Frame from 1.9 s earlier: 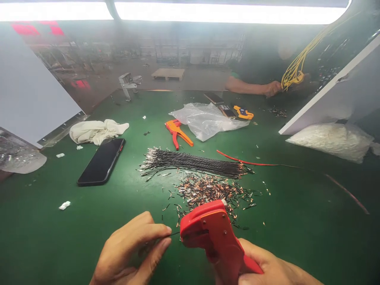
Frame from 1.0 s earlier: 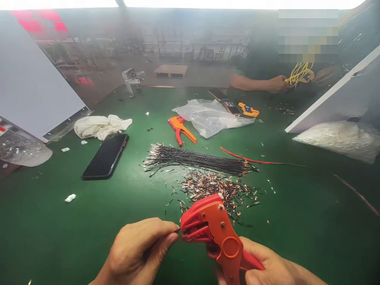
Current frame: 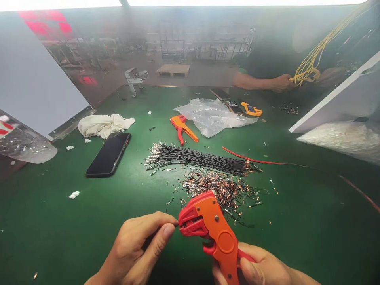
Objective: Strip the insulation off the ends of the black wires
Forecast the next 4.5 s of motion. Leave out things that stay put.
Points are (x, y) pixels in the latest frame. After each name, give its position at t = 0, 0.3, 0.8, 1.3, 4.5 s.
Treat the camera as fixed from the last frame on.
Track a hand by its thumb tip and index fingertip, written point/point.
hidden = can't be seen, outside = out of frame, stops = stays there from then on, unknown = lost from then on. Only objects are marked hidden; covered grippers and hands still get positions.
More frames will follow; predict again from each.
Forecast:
thin black wire: (176, 225) (175, 225) (175, 226) (178, 223) (170, 210)
left hand: (171, 227)/(179, 234) (172, 225)/(174, 240) (171, 226)/(173, 239) (175, 225)/(174, 244) (163, 217)/(172, 213)
right hand: (242, 263)/outside (239, 262)/outside (240, 262)/outside (239, 258)/(221, 284) unknown

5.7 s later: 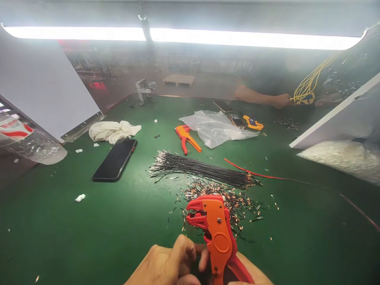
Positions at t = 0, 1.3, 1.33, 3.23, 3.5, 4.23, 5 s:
red and orange wire stripper: hidden (232, 225) (234, 224) (236, 220) (245, 222) (228, 243) (227, 238)
thin black wire: hidden (194, 248) (195, 249) (222, 275) (215, 270) (194, 251) (195, 254)

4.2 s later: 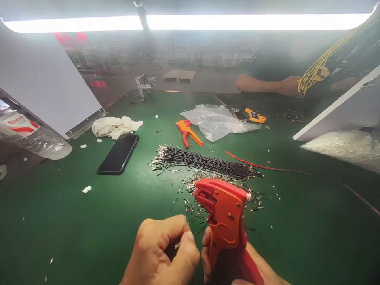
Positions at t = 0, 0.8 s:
right hand: outside/(204, 251) (234, 277)/(214, 266)

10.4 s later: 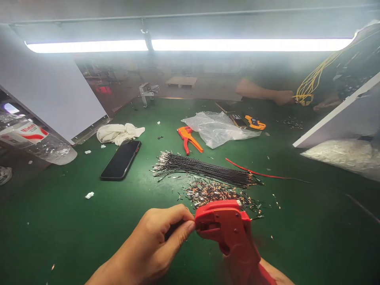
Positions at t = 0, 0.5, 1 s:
left hand: (193, 221)/(194, 241) (188, 221)/(198, 231) (178, 226)/(193, 240)

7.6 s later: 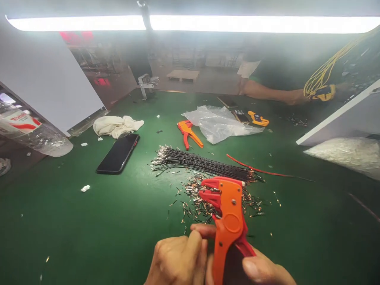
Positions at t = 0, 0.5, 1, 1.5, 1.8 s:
red and orange wire stripper: hidden (233, 217) (242, 215) (238, 220) (226, 226)
left hand: (196, 241)/(202, 259) (204, 239)/(209, 260) (191, 227)/(208, 227) (189, 228)/(200, 237) (195, 242)/(199, 264)

